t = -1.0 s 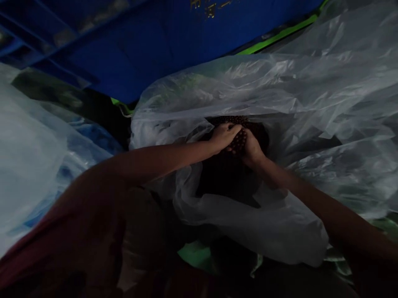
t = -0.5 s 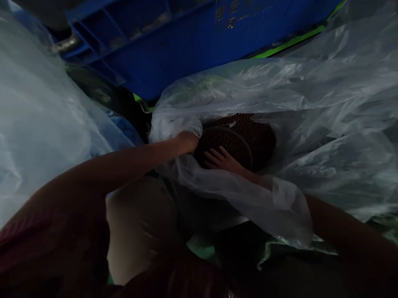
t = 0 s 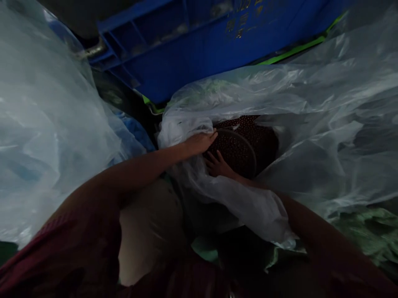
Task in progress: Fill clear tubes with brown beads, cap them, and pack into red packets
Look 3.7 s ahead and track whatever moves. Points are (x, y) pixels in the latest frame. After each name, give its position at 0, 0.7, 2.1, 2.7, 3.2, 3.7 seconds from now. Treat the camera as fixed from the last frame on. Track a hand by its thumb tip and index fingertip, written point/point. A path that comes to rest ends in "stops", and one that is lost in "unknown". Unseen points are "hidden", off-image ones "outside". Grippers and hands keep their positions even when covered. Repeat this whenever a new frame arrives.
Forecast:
metal bowl of brown beads: (231, 154) (230, 152) outside (349, 261) (339, 248) (341, 251)
large translucent plastic bag: (243, 149) (247, 148) (285, 145) stops
left hand: (209, 142)/(215, 136) (216, 168)/(220, 154) unknown
right hand: (208, 173)/(201, 168) (225, 168)/(220, 155) unknown

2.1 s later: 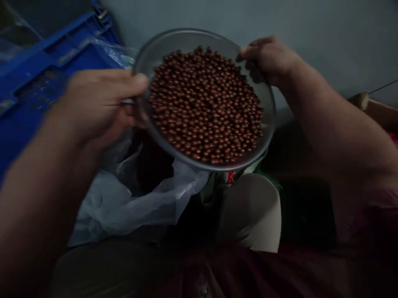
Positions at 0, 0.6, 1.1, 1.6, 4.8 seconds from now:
metal bowl of brown beads: (204, 101) (246, 156) (242, 155) (241, 156) (245, 156)
large translucent plastic bag: (124, 186) (124, 186) (124, 186) (124, 186) (157, 161)
right hand: (241, 51)/(238, 61) (266, 138)/(265, 141) (261, 142)/(260, 143) (235, 146)/(237, 137) (268, 143)/(269, 147)

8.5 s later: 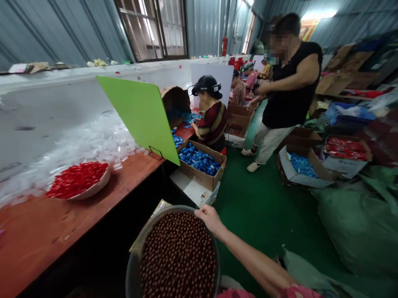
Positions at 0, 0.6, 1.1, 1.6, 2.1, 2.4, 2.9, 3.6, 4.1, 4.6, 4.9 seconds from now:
metal bowl of brown beads: (175, 257) (128, 257) outside outside (20, 238) (25, 237) (5, 240) stops
right hand: (198, 209)/(201, 214) (160, 213)/(164, 219) (75, 237)/(86, 243) (47, 220)/(64, 222) (54, 207)/(63, 208) (58, 207)/(66, 208) (23, 226)/(31, 216) (17, 235)/(18, 229) (23, 234)/(24, 229) (23, 236)/(24, 228) (20, 246)/(21, 237)

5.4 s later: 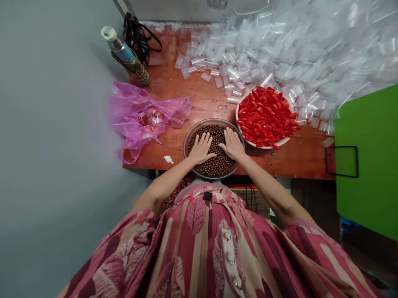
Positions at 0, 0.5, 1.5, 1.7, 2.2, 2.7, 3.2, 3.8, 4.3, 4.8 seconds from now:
left hand: (216, 154)/(212, 137) (216, 161)/(212, 142) (204, 160)/(204, 145) (198, 157)/(204, 148) (212, 161)/(206, 148) (201, 155)/(203, 144) (194, 157)/(191, 144) (192, 161)/(191, 157) stops
right hand: (219, 144)/(224, 130) (215, 149)/(222, 136) (208, 170)/(204, 157) (206, 160)/(203, 152) (199, 145)/(195, 136) (230, 165)/(226, 155) (245, 170)/(246, 165) (276, 152)/(280, 146) (279, 148)/(280, 140) (276, 153)/(276, 148)

